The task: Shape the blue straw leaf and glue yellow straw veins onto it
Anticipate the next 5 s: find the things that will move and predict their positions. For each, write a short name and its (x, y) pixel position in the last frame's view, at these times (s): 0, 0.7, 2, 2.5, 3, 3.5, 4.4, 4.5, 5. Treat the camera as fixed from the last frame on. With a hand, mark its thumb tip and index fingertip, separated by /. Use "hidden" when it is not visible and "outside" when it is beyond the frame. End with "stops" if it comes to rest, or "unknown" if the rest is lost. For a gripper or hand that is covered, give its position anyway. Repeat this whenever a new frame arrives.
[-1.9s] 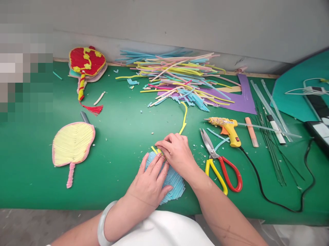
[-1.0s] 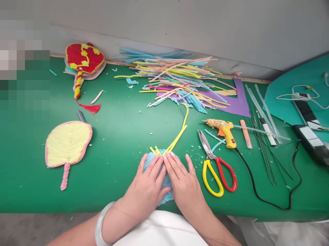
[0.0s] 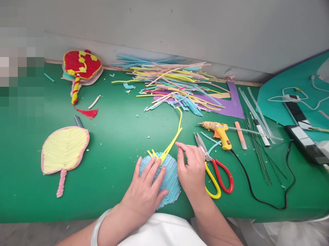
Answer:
right hand: (182, 150)/(176, 144) (174, 149)/(165, 147) (176, 142)/(168, 142) (172, 144)/(168, 145) (175, 149)/(168, 150) (175, 148)/(168, 149) (175, 148)/(168, 149) (175, 147)/(167, 148) (170, 176)/(157, 163)

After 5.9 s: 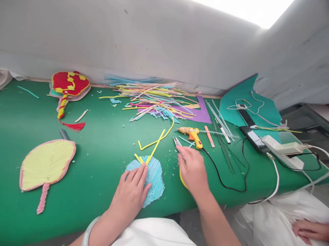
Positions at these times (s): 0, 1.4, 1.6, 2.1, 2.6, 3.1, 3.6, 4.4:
yellow hot glue gun: (192, 134) (193, 137) (178, 144) (163, 154) (163, 155) (164, 155) (164, 155) (165, 157)
right hand: (182, 155)/(177, 147) (185, 143)/(187, 142) (170, 152)/(169, 153) (156, 160)/(157, 161) (157, 160)/(157, 163) (157, 160)/(157, 162) (158, 161)/(158, 163) (160, 163)/(164, 170)

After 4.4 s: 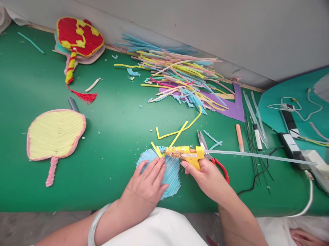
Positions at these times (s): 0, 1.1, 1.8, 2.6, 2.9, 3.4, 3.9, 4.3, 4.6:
yellow hot glue gun: (191, 155) (195, 158) (197, 155) (197, 155) (200, 154) (234, 144) (236, 132) stops
right hand: (183, 161)/(185, 168) (185, 163)/(183, 164) (188, 160)/(186, 160) (187, 160)/(186, 155) (190, 159)/(189, 156) (219, 146)/(213, 148) (241, 128)/(234, 139) (240, 135)/(239, 139) (213, 144)/(213, 144)

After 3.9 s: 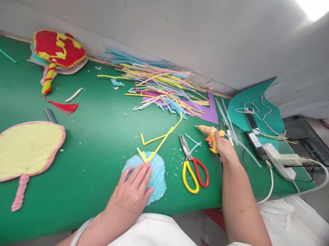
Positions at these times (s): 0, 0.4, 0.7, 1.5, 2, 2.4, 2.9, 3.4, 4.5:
scissors with red and yellow handles: (190, 158) (190, 158) (190, 158) (190, 158) (190, 158) (203, 155) (201, 152) stops
short light blue straw pieces: (194, 143) (194, 143) (194, 144) (229, 83) hidden hidden hidden hidden hidden
right hand: (215, 130)/(211, 140) (214, 136)/(215, 139) (193, 146)/(194, 146) (228, 92)/(228, 88) (180, 159)/(192, 140) (195, 153)/(198, 141) (153, 139)/(154, 142) (157, 146)/(153, 150) (156, 149)/(153, 152)

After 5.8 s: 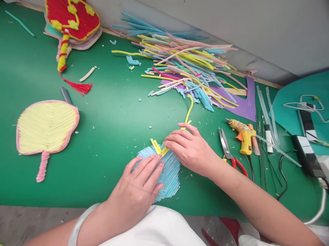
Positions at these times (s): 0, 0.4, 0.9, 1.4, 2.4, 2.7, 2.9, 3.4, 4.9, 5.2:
left hand: (159, 180)/(164, 166) (151, 158)/(157, 146) (152, 157)/(158, 144) (155, 154)/(160, 142) (152, 151)/(157, 141) (155, 151)/(160, 141) (154, 151)/(161, 140) (154, 152)/(161, 141) (156, 171)/(163, 158) (156, 179)/(162, 161)
right hand: (171, 145)/(164, 147) (165, 159)/(163, 154) (163, 156)/(162, 152) (162, 156)/(162, 153) (162, 156)/(162, 153) (162, 156)/(162, 153) (162, 156)/(162, 153) (162, 156)/(162, 153) (177, 145)/(172, 143) (178, 145)/(172, 143)

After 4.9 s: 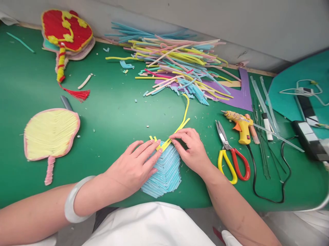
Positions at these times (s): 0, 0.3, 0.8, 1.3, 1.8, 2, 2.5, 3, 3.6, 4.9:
left hand: (155, 166)/(162, 153) (157, 174)/(162, 156) stops
right hand: (174, 140)/(170, 139) (176, 140)/(169, 139) (175, 140)/(168, 140) (173, 142)/(167, 141) (171, 145)/(165, 144) (171, 146)/(165, 145) (170, 147)/(162, 146) stops

